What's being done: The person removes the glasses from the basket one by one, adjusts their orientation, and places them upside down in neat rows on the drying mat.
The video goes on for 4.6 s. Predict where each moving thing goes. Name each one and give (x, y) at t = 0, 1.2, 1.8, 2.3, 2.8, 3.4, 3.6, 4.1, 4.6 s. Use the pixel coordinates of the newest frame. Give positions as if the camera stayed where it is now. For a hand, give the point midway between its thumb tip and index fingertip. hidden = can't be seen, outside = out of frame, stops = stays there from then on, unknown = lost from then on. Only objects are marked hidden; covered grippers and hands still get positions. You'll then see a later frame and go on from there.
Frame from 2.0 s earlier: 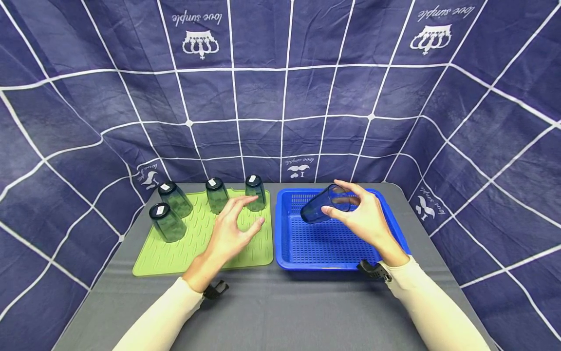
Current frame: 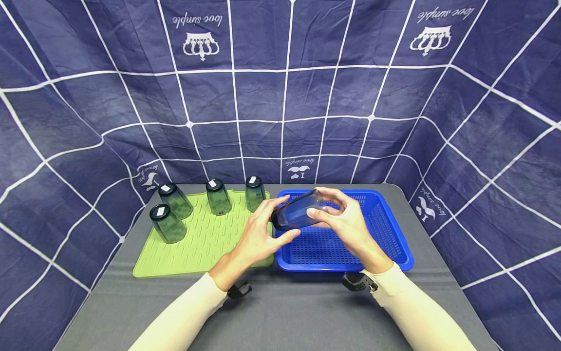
dark translucent drinking glass: (296, 213) (291, 220) (281, 216) (274, 216) (262, 214) (242, 209) (237, 209) (225, 210) (220, 211)
left hand: (292, 216) (285, 224) (270, 218) (263, 214) (250, 211) (232, 206) (226, 204) (215, 204) (211, 204)
right hand: (310, 202) (306, 213) (294, 211) (288, 214) (292, 216) (300, 216) (305, 213) (313, 211) (317, 211)

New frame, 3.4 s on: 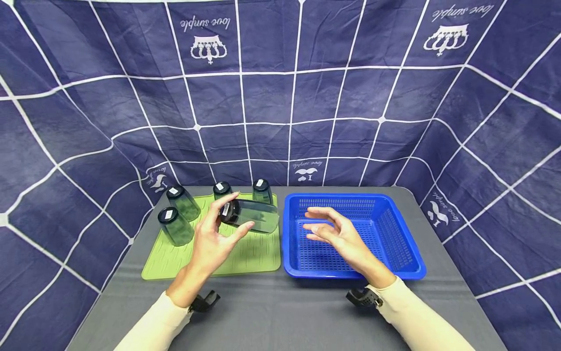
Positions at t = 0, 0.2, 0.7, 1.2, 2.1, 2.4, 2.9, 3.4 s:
dark translucent drinking glass: (250, 214) (244, 214) (232, 214) (227, 216) (222, 220) stops
left hand: (239, 211) (233, 209) (222, 209) (218, 209) (214, 209) stops
right hand: (308, 221) (313, 219) (322, 216) (325, 217) (335, 219) (338, 220) (342, 219) (344, 220)

